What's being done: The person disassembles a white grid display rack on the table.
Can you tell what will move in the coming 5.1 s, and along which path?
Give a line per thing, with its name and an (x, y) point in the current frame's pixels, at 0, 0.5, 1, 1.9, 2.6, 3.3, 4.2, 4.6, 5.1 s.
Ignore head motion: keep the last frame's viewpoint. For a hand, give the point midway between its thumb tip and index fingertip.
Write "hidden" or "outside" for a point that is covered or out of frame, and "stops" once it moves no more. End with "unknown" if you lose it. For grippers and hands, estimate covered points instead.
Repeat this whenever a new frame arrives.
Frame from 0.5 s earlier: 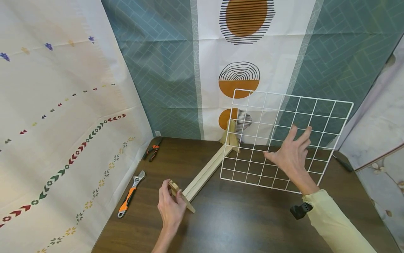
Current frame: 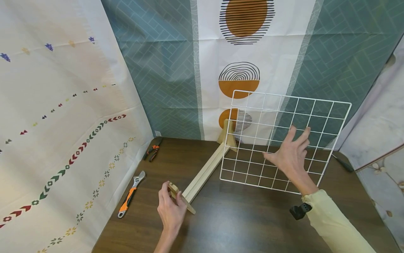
white wire grid panel: (280, 141) (280, 142) (279, 142) (278, 145) (278, 147) (276, 148) (275, 155) (274, 158) (271, 163)
left hand: (171, 188) (171, 190) (172, 192) (172, 195) (173, 198) (176, 199) (185, 195) (187, 194) (188, 193)
right hand: (277, 140) (276, 140) (276, 141) (276, 143) (275, 145) (274, 146) (274, 151) (273, 154) (270, 157)

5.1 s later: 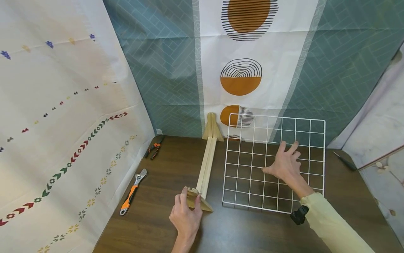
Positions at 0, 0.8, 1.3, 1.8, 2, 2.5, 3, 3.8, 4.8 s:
white wire grid panel: (273, 162) (273, 169) (269, 172) (267, 174) (266, 174) (264, 175) stops
right hand: (272, 155) (271, 161) (267, 164) (264, 167) (263, 167) (262, 168) stops

